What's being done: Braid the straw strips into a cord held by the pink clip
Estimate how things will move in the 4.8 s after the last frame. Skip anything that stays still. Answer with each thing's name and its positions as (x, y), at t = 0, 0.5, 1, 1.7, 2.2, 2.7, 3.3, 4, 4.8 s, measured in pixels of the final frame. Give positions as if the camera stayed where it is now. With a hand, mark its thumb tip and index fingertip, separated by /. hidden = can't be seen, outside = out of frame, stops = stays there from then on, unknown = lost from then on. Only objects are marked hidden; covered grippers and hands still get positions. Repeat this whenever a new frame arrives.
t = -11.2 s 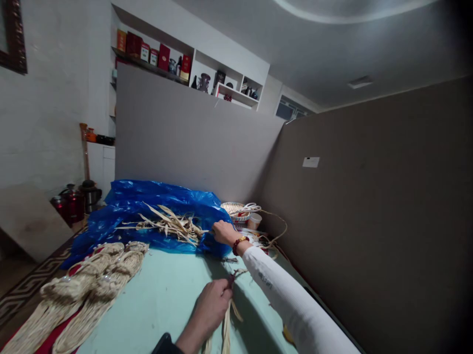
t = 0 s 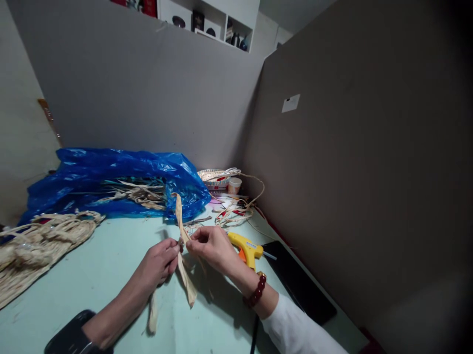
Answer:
long straw strip: (182, 228) (182, 233) (176, 237) (180, 241) (182, 241) (181, 274) (172, 240) (174, 245) (250, 246)
thin straw piece: hidden hidden hidden hidden hidden (226, 199) (267, 191) hidden hidden
left hand: (186, 244)/(177, 251) (190, 246)/(184, 250) (191, 246)/(182, 253) (189, 253)/(188, 252) (190, 255)/(192, 250) (188, 254)/(179, 260) (192, 251)/(182, 260) (191, 250)/(189, 249) (188, 247)/(187, 239)
right hand: (190, 245)/(190, 249) (190, 245)/(192, 253) (189, 250)/(188, 258) (186, 254)/(188, 259) (187, 255)/(187, 259) (246, 195)/(253, 204) (273, 205)/(269, 201) (185, 258)/(177, 265) (250, 195)/(248, 202)

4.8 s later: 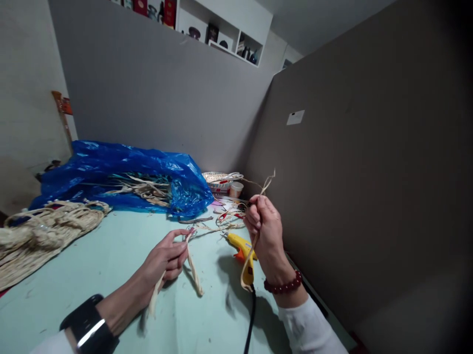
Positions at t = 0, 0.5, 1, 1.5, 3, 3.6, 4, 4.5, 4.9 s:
long straw strip: (251, 244) (207, 279) (189, 289) (197, 293) (187, 294) (172, 294) (172, 293) (169, 296) (173, 300)
left hand: (192, 241)/(190, 235) (193, 245)/(183, 253) (195, 246)/(191, 248) (198, 249)/(195, 247) (195, 246)/(192, 249) (193, 246)/(185, 265) (195, 246)/(185, 261) (192, 246)/(188, 258) (196, 248)/(188, 262)
right hand: (254, 197)/(252, 204) (197, 245)/(198, 255) (189, 249)/(191, 260) (192, 247)/(198, 251) (191, 255)/(195, 261) (195, 248)/(195, 240) (198, 244)/(194, 247) (198, 248)/(199, 254) (197, 251)/(200, 255)

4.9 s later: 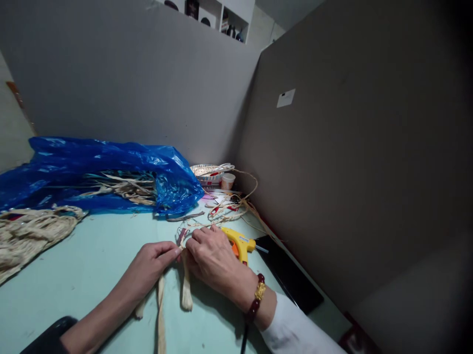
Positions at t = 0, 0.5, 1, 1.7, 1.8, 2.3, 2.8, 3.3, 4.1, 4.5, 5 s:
braided straw cord: (182, 249) (180, 237) (177, 246) (180, 244) (180, 244) (181, 246) (180, 247) (177, 245) (180, 245) (178, 243) (177, 241)
long straw strip: (161, 308) (184, 311) (159, 315) (163, 292) (165, 289) (167, 277) (168, 280) (170, 278) (171, 296) (177, 296) (193, 296)
left hand: (184, 248)/(177, 264) (186, 234)/(187, 243) (179, 242)/(173, 256) (183, 242)/(178, 259) (183, 243)/(178, 261) (184, 246)/(179, 260) (183, 245)/(180, 253) (181, 246)/(178, 253) (185, 246)/(181, 259) (185, 246)/(183, 243) (179, 240)/(177, 248)
right hand: (186, 251)/(190, 254) (186, 233)/(182, 246) (212, 238)/(201, 242) (183, 248)/(177, 263) (187, 247)/(179, 262) (190, 248)/(185, 256) (187, 259)/(179, 251) (188, 241)/(184, 242) (189, 242)/(184, 244) (180, 260)/(179, 262) (188, 252)/(191, 259)

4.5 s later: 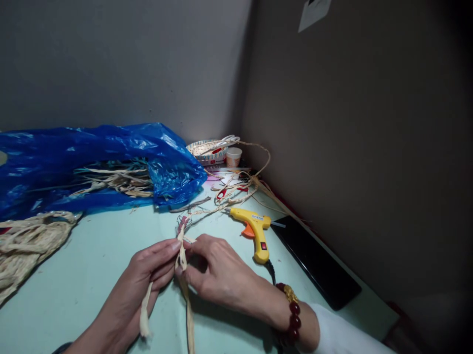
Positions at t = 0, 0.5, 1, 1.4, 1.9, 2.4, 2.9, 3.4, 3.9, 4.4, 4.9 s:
braided straw cord: (181, 245) (180, 242) (183, 243) (181, 243) (185, 244) (189, 245) (190, 249) (189, 250) (185, 246) (188, 252) (188, 249)
long straw strip: (188, 309) (206, 306) (211, 312) (222, 316) (229, 314) (239, 330) (247, 331) (248, 332) (249, 333) (250, 334) (233, 327)
left hand: (189, 248)/(187, 243) (182, 241)/(181, 248) (186, 241)/(189, 249) (185, 244)/(186, 249) (191, 248)/(191, 250) (192, 243)/(188, 257) (196, 243)/(185, 261) (196, 248)/(187, 264) (189, 244)/(188, 251) (199, 255)/(188, 269) (194, 249)/(184, 272)
right hand: (187, 264)/(185, 266) (194, 254)/(199, 262) (197, 254)/(203, 265) (192, 255)/(193, 251) (182, 247)/(185, 257) (198, 249)/(198, 258) (196, 252)/(199, 264) (191, 266)/(192, 273) (185, 275)/(186, 271) (199, 251)/(195, 267) (197, 246)/(197, 263)

